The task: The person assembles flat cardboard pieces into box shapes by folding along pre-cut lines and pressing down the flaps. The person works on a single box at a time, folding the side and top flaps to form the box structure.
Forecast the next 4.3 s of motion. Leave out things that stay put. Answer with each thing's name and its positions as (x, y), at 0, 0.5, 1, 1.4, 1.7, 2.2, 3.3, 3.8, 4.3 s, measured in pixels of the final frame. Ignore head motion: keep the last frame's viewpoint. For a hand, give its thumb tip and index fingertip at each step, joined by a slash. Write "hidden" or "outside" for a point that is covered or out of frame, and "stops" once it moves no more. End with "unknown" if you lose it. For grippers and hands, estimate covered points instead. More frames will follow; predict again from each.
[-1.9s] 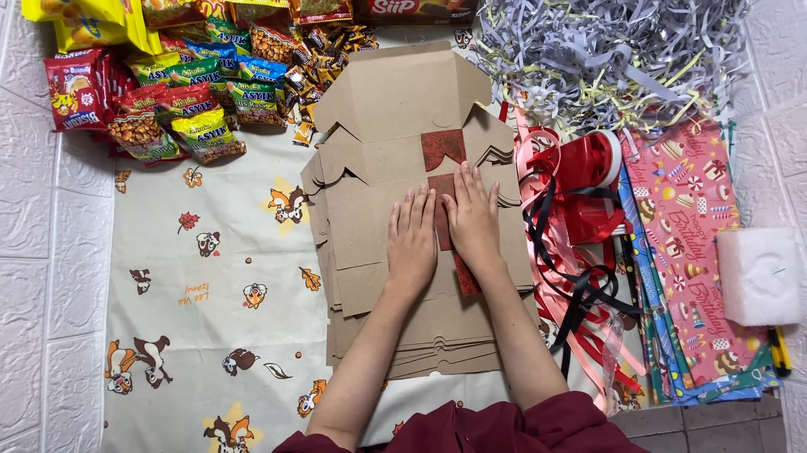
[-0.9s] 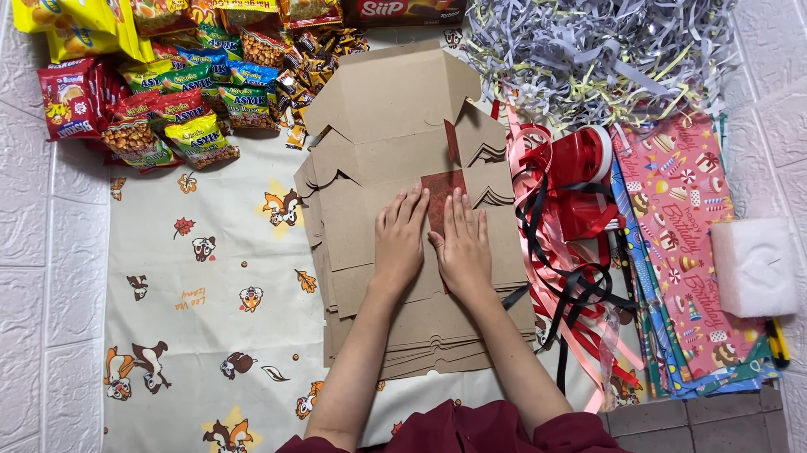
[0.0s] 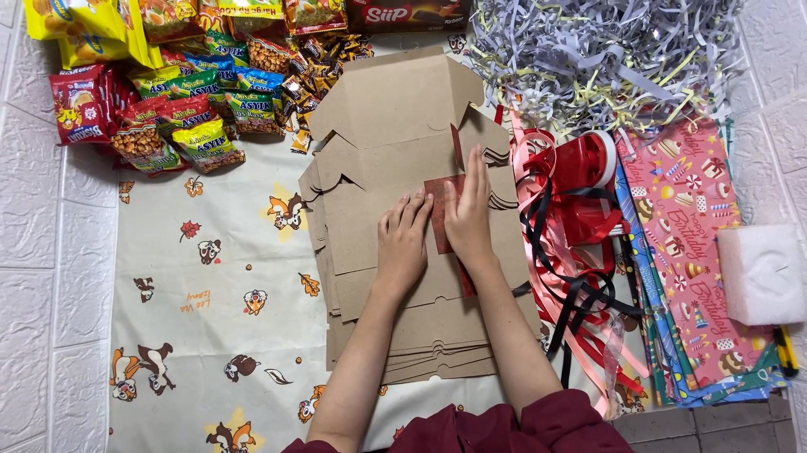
left hand: (417, 231)/(432, 200) (417, 227)/(424, 196) (351, 211)/(333, 182) (346, 208)/(325, 184) (367, 208)/(338, 175) (398, 212)/(376, 183) (394, 210)/(382, 179) (392, 213)/(384, 188) (387, 213)/(380, 199)
right hand: (448, 183)/(471, 149) (428, 194)/(434, 164) (422, 197)/(435, 164) (421, 197)/(434, 164) (421, 197)/(433, 164) (421, 197)/(434, 164) (425, 196)/(431, 168) (398, 196)/(374, 182) (384, 189)/(363, 171)

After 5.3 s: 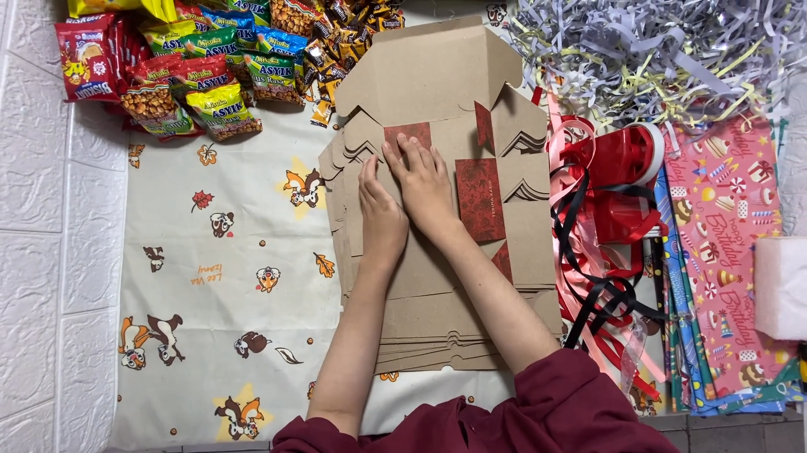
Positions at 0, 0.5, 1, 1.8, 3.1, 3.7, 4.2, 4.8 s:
left hand: (382, 202)/(374, 158) (383, 198)/(379, 160) (413, 193)/(402, 161) (418, 195)/(407, 161) (372, 190)/(371, 174) (395, 186)/(383, 161) (381, 175)/(380, 154) (394, 184)/(388, 162)
right hand: (402, 176)/(384, 148) (410, 183)/(389, 160) (516, 159)/(509, 112) (439, 167)/(435, 138) (441, 163)/(434, 147) stops

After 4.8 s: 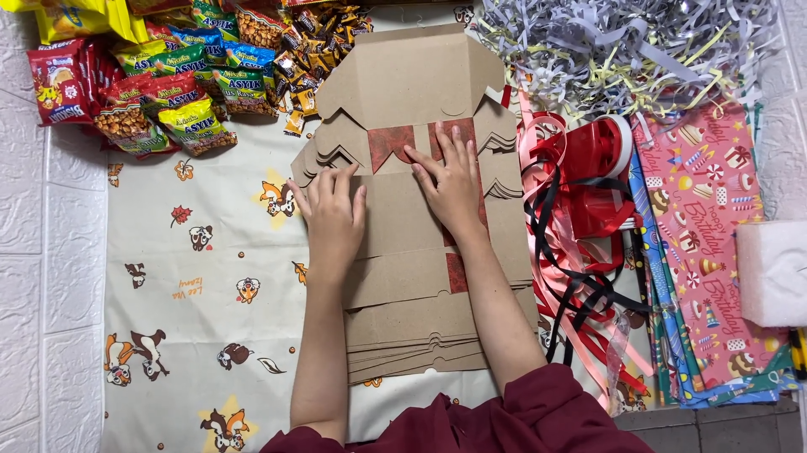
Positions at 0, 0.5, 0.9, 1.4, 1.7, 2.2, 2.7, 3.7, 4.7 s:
left hand: (364, 189)/(357, 167) (414, 200)/(403, 166) (391, 198)/(393, 173) (388, 200)/(380, 169) (391, 200)/(374, 161) (388, 201)/(371, 158) (378, 206)/(366, 160) (371, 215)/(367, 158) (359, 212)/(369, 159)
right hand: (412, 166)/(403, 149) (417, 162)/(410, 145) (404, 179)/(412, 134) (403, 179)/(419, 132) (407, 177)/(413, 135) (408, 193)/(375, 186) (411, 202)/(370, 190) (392, 233)/(375, 216) (399, 274)/(383, 250)

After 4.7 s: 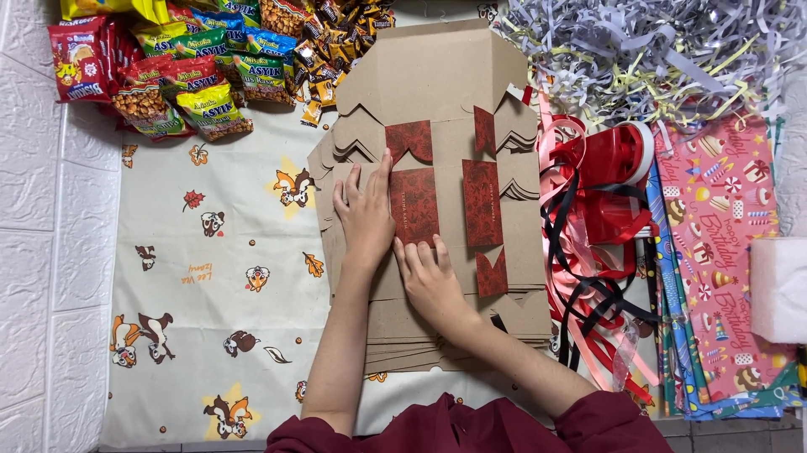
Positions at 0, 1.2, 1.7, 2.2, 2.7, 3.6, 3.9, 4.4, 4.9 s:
brown cardboard box blank with red flaps: (439, 161) (438, 165) (440, 163) (438, 162) (438, 161) (442, 137) stops
left hand: (374, 206)/(387, 154) (380, 196)/(393, 163) (403, 193)/(391, 156) (401, 192)/(405, 165) (387, 189)/(381, 163) (372, 224)/(369, 214) (376, 237)/(370, 227) (371, 251)/(367, 228) (390, 238)/(383, 221)
right hand: (411, 271)/(396, 246) (452, 188)/(476, 148) (418, 206)/(454, 156) (418, 200)/(428, 153) (417, 195)/(428, 156) (418, 170)/(430, 132) stops

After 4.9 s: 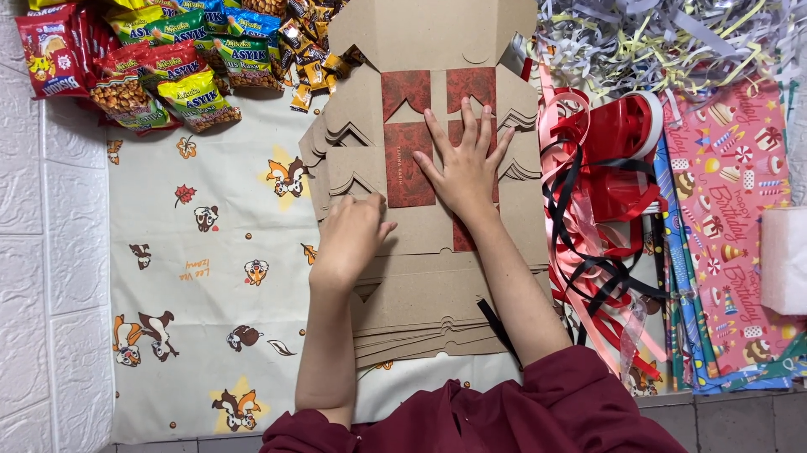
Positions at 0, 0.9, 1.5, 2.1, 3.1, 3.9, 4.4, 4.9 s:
brown cardboard box blank with red flaps: (438, 118) (438, 119) (439, 120) (436, 136) (438, 179) stops
left hand: (389, 226)/(381, 208) (399, 222)/(419, 200) (414, 251)/(414, 170) (417, 265)/(414, 184) (418, 181)/(405, 143) stops
right hand: (414, 153)/(425, 111) (415, 154)/(426, 113) (415, 154)/(426, 113) (414, 169)/(422, 127) (380, 317)/(372, 317) (409, 276)/(393, 263) (407, 286)/(391, 265) (408, 299)/(391, 270)

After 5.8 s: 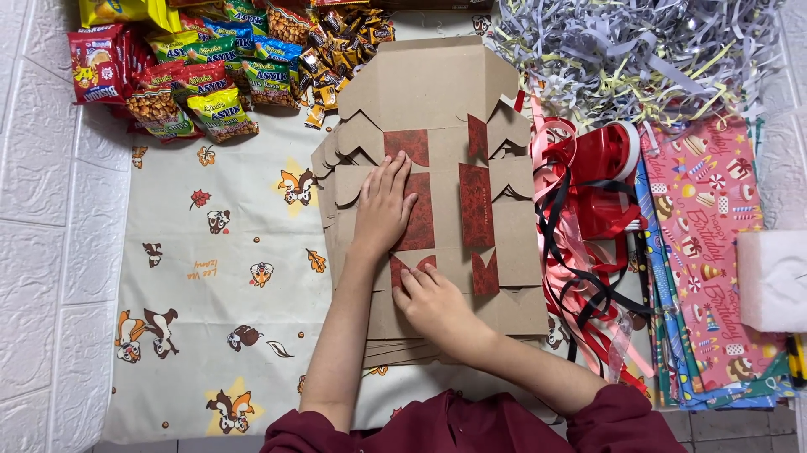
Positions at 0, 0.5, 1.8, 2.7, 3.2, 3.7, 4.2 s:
left hand: (418, 194)/(410, 162) (417, 196)/(410, 163) (447, 179)/(443, 145) (442, 177)/(440, 143) (426, 176)/(429, 144) (382, 157)/(367, 130) (366, 129)/(343, 99)
right hand: (405, 298)/(396, 289) (481, 161)/(477, 127) (491, 150)/(503, 115) (441, 126)/(464, 101) (436, 129)/(463, 102) (415, 141)/(463, 100) (415, 141)/(462, 100)

